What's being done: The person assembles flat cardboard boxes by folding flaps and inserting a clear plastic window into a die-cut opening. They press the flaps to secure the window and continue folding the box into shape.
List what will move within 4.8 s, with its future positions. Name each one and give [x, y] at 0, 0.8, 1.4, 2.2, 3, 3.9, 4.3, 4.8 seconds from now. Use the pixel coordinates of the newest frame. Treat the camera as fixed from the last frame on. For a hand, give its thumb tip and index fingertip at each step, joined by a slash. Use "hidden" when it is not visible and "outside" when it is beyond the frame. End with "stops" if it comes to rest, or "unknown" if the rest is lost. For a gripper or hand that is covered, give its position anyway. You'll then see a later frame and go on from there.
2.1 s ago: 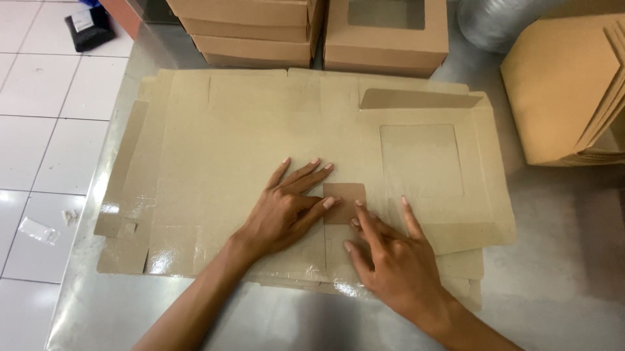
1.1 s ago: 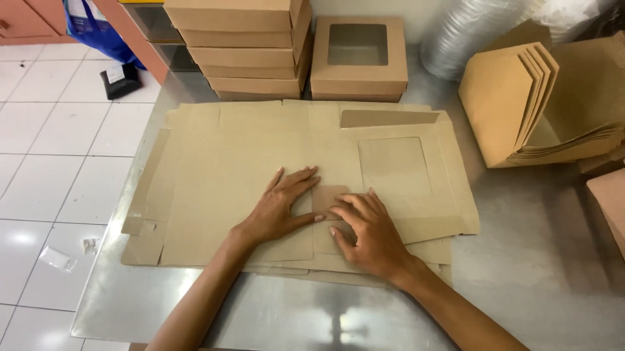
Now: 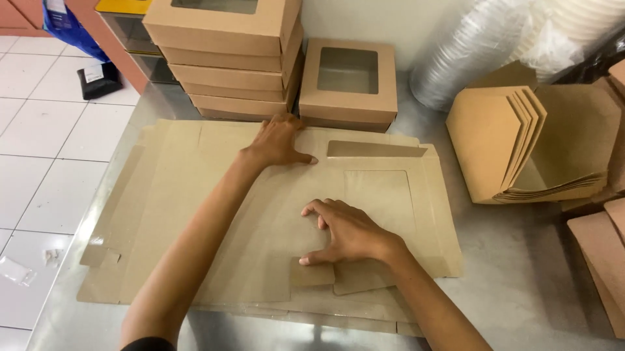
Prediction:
left hand: [309, 162]/[305, 130] [310, 164]/[309, 128] [276, 140]/[282, 126] [286, 146]/[285, 133] [288, 135]/[297, 123] [284, 132]/[289, 129] [288, 151]/[297, 119] [298, 152]/[302, 127]
right hand: [308, 266]/[307, 220] [313, 267]/[303, 214] [310, 216]/[324, 166] [314, 196]/[336, 151] [316, 194]/[337, 153] [316, 195]/[337, 153] [315, 194]/[330, 156] [315, 195]/[329, 156]

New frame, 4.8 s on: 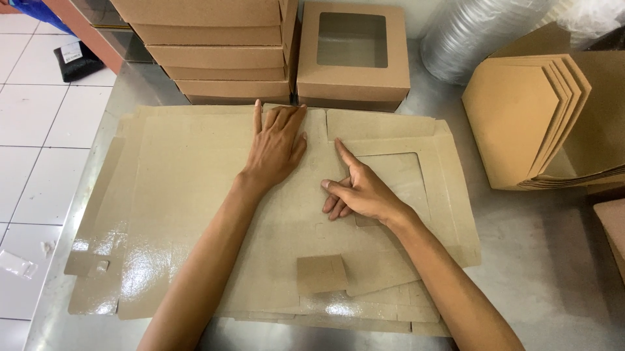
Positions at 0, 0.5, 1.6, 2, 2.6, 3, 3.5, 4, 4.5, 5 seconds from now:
flat cardboard box blank with clear window: [288, 204] [287, 204] [277, 225] stops
left hand: [301, 137]/[305, 108] [303, 138]/[312, 127] [309, 186]/[322, 183] [334, 218]/[327, 190] [337, 219]/[331, 194] stops
right hand: [324, 188]/[337, 142] [324, 187]/[345, 141] [321, 218]/[350, 175] [339, 171]/[337, 163] [307, 162]/[331, 160] [312, 165]/[334, 161] [330, 169]/[347, 164] [338, 171]/[351, 163] [323, 167]/[347, 161] [301, 162]/[344, 158]

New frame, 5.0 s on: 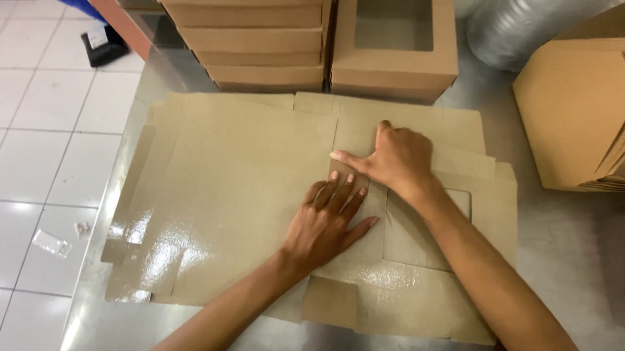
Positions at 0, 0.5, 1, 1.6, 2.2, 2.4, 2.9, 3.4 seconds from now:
left hand: [375, 216]/[366, 188] [370, 209]/[367, 189] [370, 212]/[365, 189] [369, 215]/[362, 187] [368, 214]/[362, 188] [369, 214]/[362, 188] [367, 214]/[364, 189] [364, 215]/[356, 176]
right hand: [334, 155]/[379, 150] [363, 160]/[385, 152] [341, 156]/[378, 150] [334, 155]/[377, 150] [361, 158]/[376, 149] [351, 160]/[377, 147] [350, 158]/[379, 154] [365, 261]/[366, 240]

